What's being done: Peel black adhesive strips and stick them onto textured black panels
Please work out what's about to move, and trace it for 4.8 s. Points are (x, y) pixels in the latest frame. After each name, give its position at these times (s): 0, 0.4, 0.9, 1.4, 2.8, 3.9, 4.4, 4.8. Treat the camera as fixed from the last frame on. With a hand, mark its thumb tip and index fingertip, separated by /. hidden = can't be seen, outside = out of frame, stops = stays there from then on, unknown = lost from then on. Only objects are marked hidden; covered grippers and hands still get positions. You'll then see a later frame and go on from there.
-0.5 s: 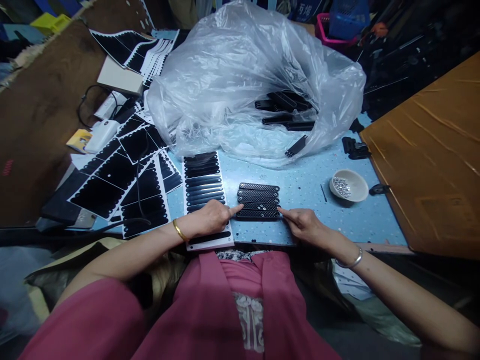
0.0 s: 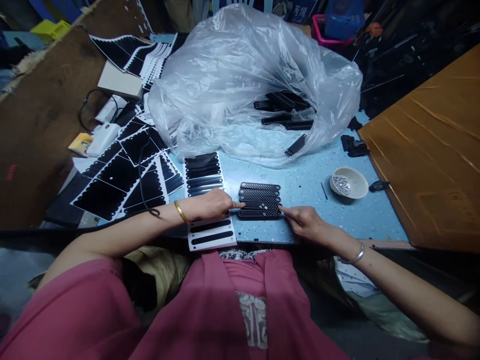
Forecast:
left hand: (223, 208)/(245, 204) (223, 221)/(243, 205) (237, 219)/(243, 205) (261, 209)/(255, 213) (241, 225)/(252, 213) (238, 224)/(253, 214) (229, 222)/(242, 210) (228, 224)/(242, 211)
right hand: (289, 216)/(275, 210) (288, 217)/(276, 209) (285, 214)/(275, 209) (270, 209)/(266, 207) (288, 231)/(272, 215) (293, 231)/(277, 215) (289, 230)/(276, 215) (283, 226)/(276, 216)

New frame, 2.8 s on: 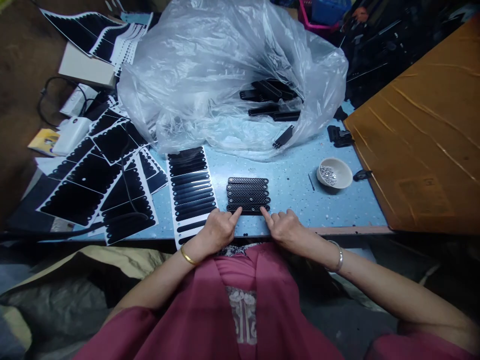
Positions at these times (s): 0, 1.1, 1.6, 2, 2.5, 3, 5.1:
left hand: (230, 222)/(241, 209) (227, 221)/(242, 210) (217, 219)/(230, 207) (216, 221)/(231, 207) (207, 215)/(230, 208) (223, 214)/(231, 210) unknown
right hand: (277, 225)/(261, 209) (282, 224)/(266, 209) (278, 223)/(265, 210) (271, 220)/(265, 210) (272, 220)/(266, 210) (264, 210)/(261, 209) unknown

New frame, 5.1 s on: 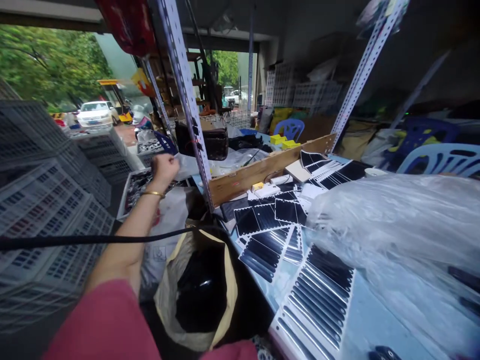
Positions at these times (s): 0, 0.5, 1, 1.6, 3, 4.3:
dark brown handbag: (204, 142) (209, 141) (211, 135) (219, 137) (228, 142) (210, 147)
left hand: (178, 160)/(181, 158) (190, 130)/(192, 129) (188, 129)/(188, 130) (228, 130)/(229, 144) (218, 131)/(216, 129) (196, 137)/(196, 133)

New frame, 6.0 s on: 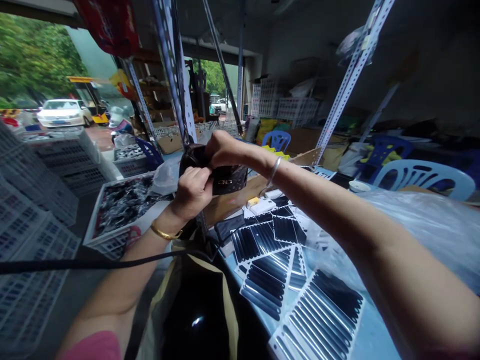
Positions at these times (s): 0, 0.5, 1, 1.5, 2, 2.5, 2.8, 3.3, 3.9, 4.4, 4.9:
dark brown handbag: (217, 173) (221, 178) (221, 177) (216, 175) (221, 173) (223, 173) (221, 171) (296, 214) stops
black smartphone: hidden hidden hidden hidden (224, 144) (245, 119) (280, 154) outside outside outside outside
left hand: (209, 177)/(212, 181) (207, 178)/(210, 179) (209, 176)/(212, 179) (209, 177)/(211, 174) (215, 173)/(216, 168) (217, 167)/(213, 155) (217, 176)/(212, 164) (274, 358)/outside outside outside outside
right hand: (213, 165)/(214, 164) (209, 170)/(204, 168) (200, 171)/(199, 168) unknown

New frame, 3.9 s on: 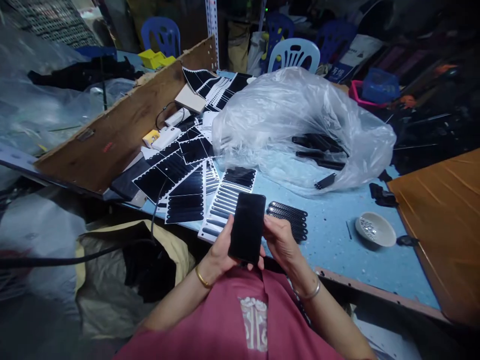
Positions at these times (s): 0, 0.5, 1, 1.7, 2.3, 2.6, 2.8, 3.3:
black smartphone: (247, 228) (259, 245) (239, 229) (238, 225) (243, 228) stops
left hand: (233, 213)/(267, 235) (242, 224)/(259, 253) (238, 214)/(252, 216) (223, 209)/(255, 229) (229, 213)/(261, 239) (229, 211)/(262, 236) (229, 211)/(262, 237) (233, 212)/(265, 231)
right hand: (261, 220)/(253, 224) (266, 221)/(265, 220) (260, 227)/(259, 233) (251, 212)/(247, 219) (259, 224)/(262, 241) (260, 222)/(261, 238) (260, 221)/(260, 236) (259, 221)/(253, 232)

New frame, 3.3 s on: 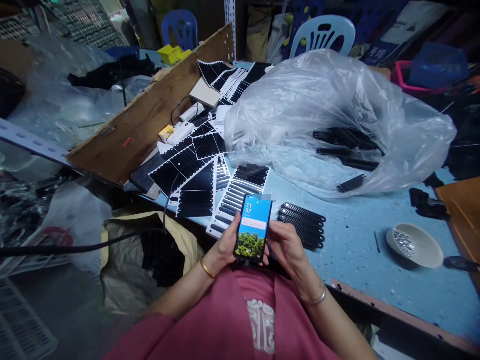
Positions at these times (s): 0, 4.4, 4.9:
dark brown handbag: (10, 92) hidden outside
black smartphone: (253, 229) outside (13, 24)
right hand: (268, 224)/(260, 236) outside (5, 6)/(14, 13)

